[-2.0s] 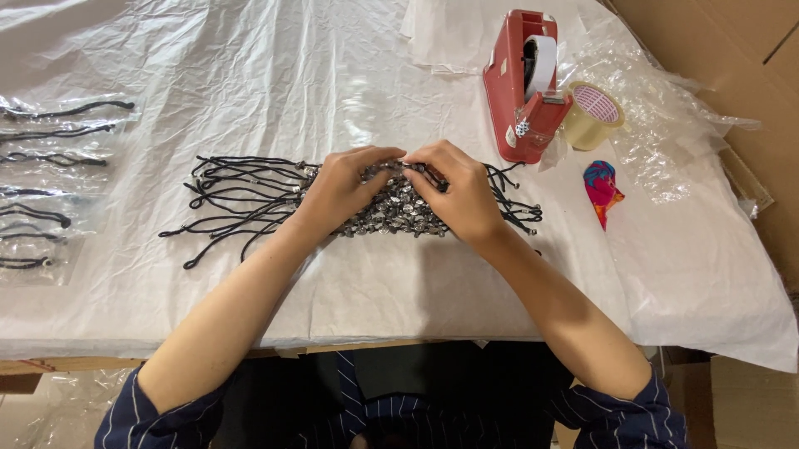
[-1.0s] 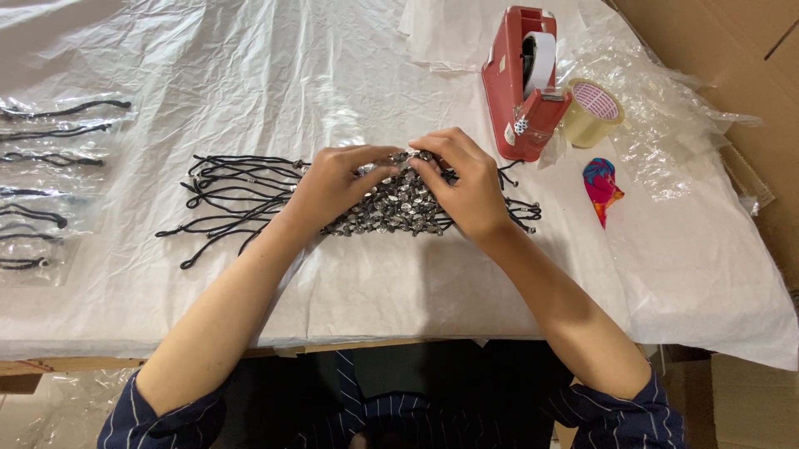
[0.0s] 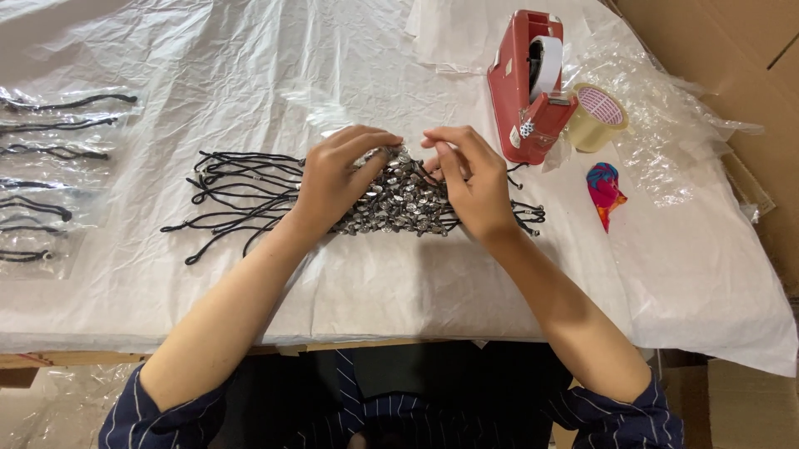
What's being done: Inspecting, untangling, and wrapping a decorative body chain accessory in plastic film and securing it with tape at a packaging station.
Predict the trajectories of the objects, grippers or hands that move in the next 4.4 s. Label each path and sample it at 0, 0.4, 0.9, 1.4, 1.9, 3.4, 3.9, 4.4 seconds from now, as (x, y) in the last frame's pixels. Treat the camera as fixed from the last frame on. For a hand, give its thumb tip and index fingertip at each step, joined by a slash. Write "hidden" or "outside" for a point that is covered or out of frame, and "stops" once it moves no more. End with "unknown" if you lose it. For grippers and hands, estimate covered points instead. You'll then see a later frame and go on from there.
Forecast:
silver bead chain with black cord: (397, 162) (408, 177) (405, 193) (400, 182) (399, 175) (413, 184) (529, 2) outside
clear plastic sleeve: (337, 118) (385, 114) (435, 136) (415, 125) (396, 116) (362, 124) (434, 85) (397, 95)
left hand: (389, 152)/(400, 142) (406, 170)/(413, 161) (402, 174)/(411, 166) (399, 157)/(401, 154) (388, 149)/(396, 147) (407, 177)/(402, 122) (406, 178)/(351, 87) (401, 170)/(372, 109)
right hand: (439, 145)/(425, 135) (418, 176)/(409, 164) (413, 170)/(407, 165) (407, 161)/(402, 147) (401, 173)/(429, 115) (396, 179)/(403, 157) (506, 1)/outside outside

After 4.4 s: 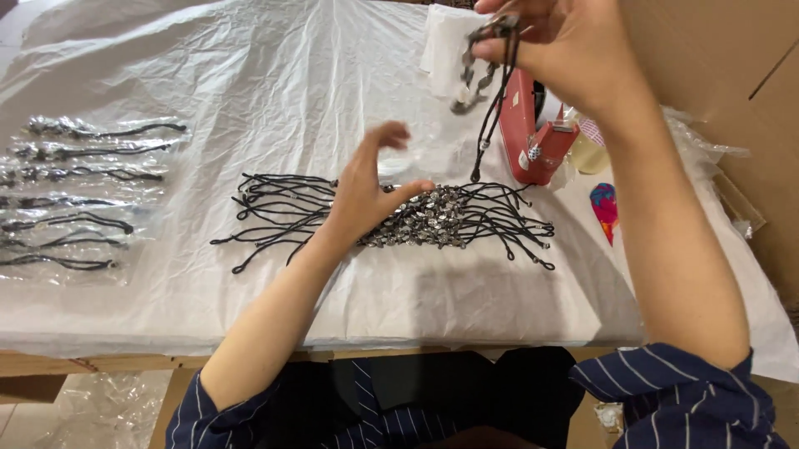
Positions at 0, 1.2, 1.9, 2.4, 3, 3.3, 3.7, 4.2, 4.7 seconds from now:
silver bead chain with black cord: (497, 44) (484, 16) outside (420, 10) outside outside outside (527, 14) (512, 14)
clear plastic sleeve: (431, 125) (471, 40) (458, 121) (453, 106) (469, 107) (461, 112) (493, 172) (433, 173) (436, 169)
left hand: (431, 187)/(406, 136) (477, 10)/outside outside outside outside/(523, 8) outside/(544, 10) (622, 42)/(620, 45) (535, 37)/(528, 49) (522, 27)/(518, 47)
right hand: (475, 43)/(488, 6) (486, 28)/(499, 1) outside (427, 37)/outside outside outside outside outside (507, 13)/outside

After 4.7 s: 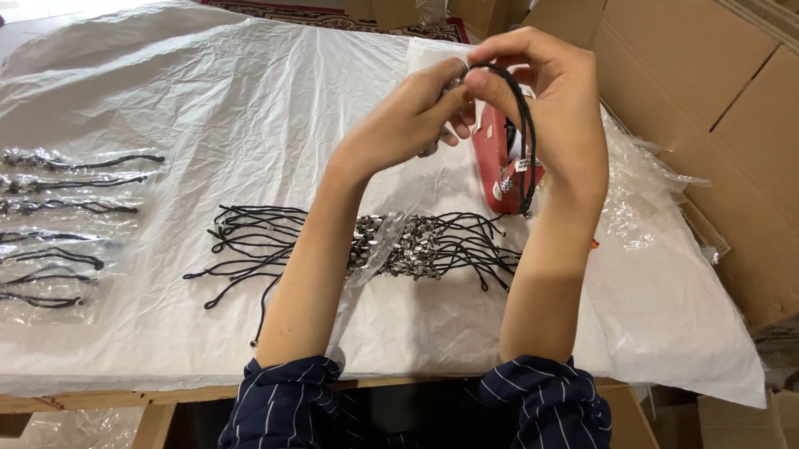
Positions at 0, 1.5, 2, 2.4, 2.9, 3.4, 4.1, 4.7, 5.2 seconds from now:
silver bead chain with black cord: (468, 72) (475, 77) (481, 78) (419, 87) (400, 106) (414, 110) (475, 155) (458, 155) (432, 179)
clear plastic sleeve: (402, 212) (423, 196) (419, 199) (415, 171) (394, 154) (408, 170) (454, 196) (446, 186) (432, 179)
left hand: (479, 84)/(477, 99) (493, 83)/(493, 106) (487, 76)/(491, 95) (421, 13)/(455, 25) (415, 6)/(448, 28) (442, 31)/(466, 44) (518, 74)/(563, 80) (497, 61)/(527, 93) (483, 47)/(530, 64)
right hand: (462, 73)/(473, 55) (486, 54)/(504, 41) (502, 62)/(536, 31) (427, 131)/(416, 116) (399, 117)/(398, 121) (495, 32)/(515, 16) (585, 41)/(551, 46) (521, 18)/(557, 14) (528, 25)/(521, 20)

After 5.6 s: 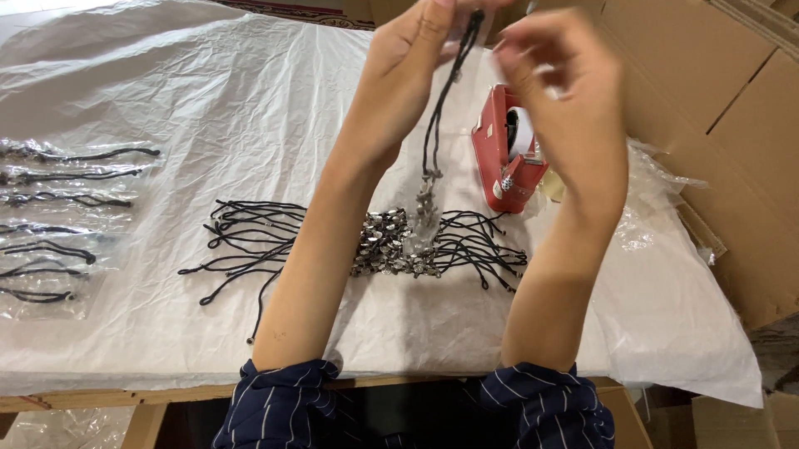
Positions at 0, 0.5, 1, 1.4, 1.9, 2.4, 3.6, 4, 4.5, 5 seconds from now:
silver bead chain with black cord: (432, 156) (451, 151) (446, 153) (488, 161) (435, 168) (457, 176) (413, 128) (420, 159) (409, 142) (414, 141)
clear plastic sleeve: (432, 156) (451, 145) (448, 147) (494, 143) (446, 138) (473, 141) (416, 111) (422, 142) (412, 130) (414, 135)
left hand: outside/(497, 4) (468, 15)/(485, 1) (481, 27)/(483, 28) outside/(432, 7) outside/(424, 2) outside (435, 51)/(437, 45) (424, 44)/(422, 33) (426, 43)/(426, 30) (426, 52)/(422, 44)
right hand: (493, 53)/(504, 38) (516, 13)/(512, 25) (529, 11)/(530, 18) (549, 6)/(551, 20) (514, 10)/(513, 27) (560, 2)/(560, 11) (425, 95)/(428, 91) (450, 49)/(468, 33) (442, 50)/(447, 31) (441, 50)/(440, 51)

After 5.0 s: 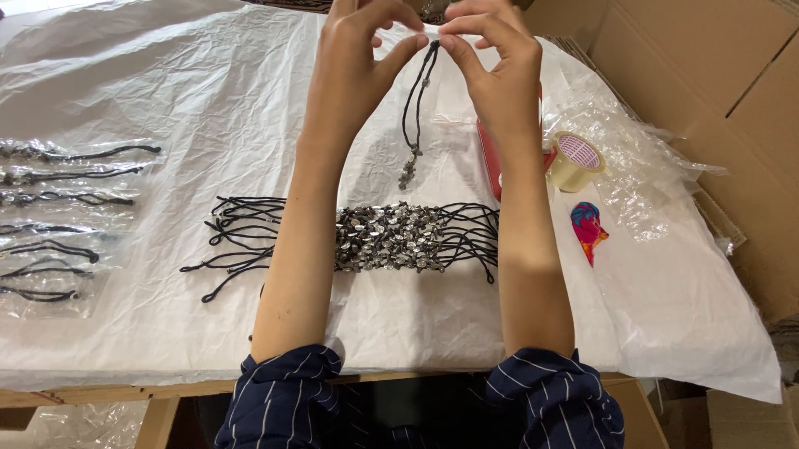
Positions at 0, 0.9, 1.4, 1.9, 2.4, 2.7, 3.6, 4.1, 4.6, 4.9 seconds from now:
silver bead chain with black cord: (413, 131) (405, 250) (404, 265) stops
clear plastic sleeve: (413, 125) (405, 253) (404, 268) stops
left hand: (425, 37)/(419, 28) (320, 42)/(340, 91) (383, 322)/(391, 297) (407, 350)/(402, 319) (407, 345)/(402, 321) (407, 343)/(401, 322) (404, 342)/(402, 322) (402, 342)/(400, 324) (405, 340)/(402, 323) (403, 340)/(408, 318)
right hand: (440, 33)/(439, 35) (430, 316)/(425, 307) (422, 347)/(423, 343) (420, 348)/(417, 341) (416, 341)/(415, 304) (417, 342)/(420, 295) (414, 295)/(415, 284) (417, 294)/(417, 284) (420, 294)/(428, 292) (425, 292)/(427, 289)

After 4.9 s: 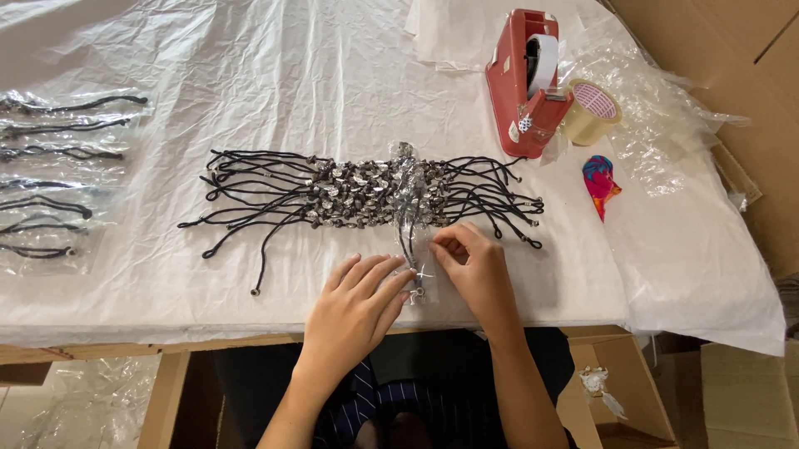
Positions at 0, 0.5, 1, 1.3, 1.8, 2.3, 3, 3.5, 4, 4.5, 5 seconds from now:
left hand: (408, 295)/(412, 273) (406, 294)/(414, 274) (406, 293)/(406, 271) (401, 293)/(398, 264) (406, 297)/(403, 262) (405, 300)/(412, 263) (416, 316)/(422, 279) stops
right hand: (430, 248)/(432, 245) (432, 265)/(423, 259) (439, 277)/(422, 266) (439, 282)/(421, 265) (417, 288)/(420, 268) (421, 289)/(420, 266) (561, 117)/(559, 110) (566, 70)/(563, 99) (550, 92)/(552, 92) (553, 85)/(556, 89) (561, 95)/(563, 97)

